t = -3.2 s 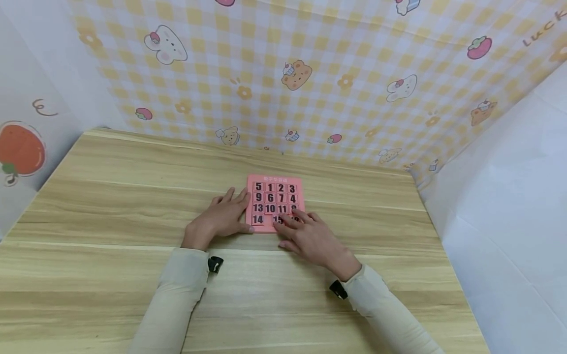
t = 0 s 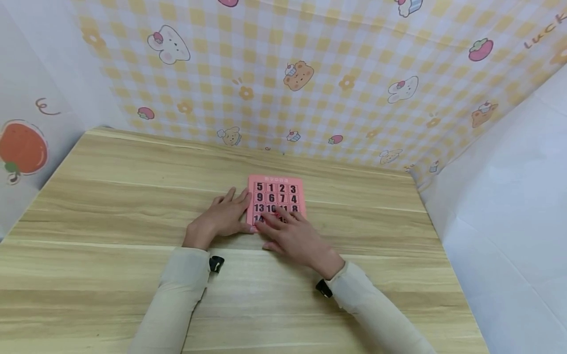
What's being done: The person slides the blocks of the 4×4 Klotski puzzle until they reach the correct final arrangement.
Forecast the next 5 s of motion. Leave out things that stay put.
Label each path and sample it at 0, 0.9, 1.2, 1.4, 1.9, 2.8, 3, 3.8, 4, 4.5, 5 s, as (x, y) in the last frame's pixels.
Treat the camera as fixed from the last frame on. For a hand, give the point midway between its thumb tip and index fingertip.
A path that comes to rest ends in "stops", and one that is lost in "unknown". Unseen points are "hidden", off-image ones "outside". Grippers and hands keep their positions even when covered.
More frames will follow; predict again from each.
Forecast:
pink number 14 tile: (259, 219) (260, 219) (261, 219) (262, 220) (264, 220) hidden hidden hidden (271, 220) hidden hidden

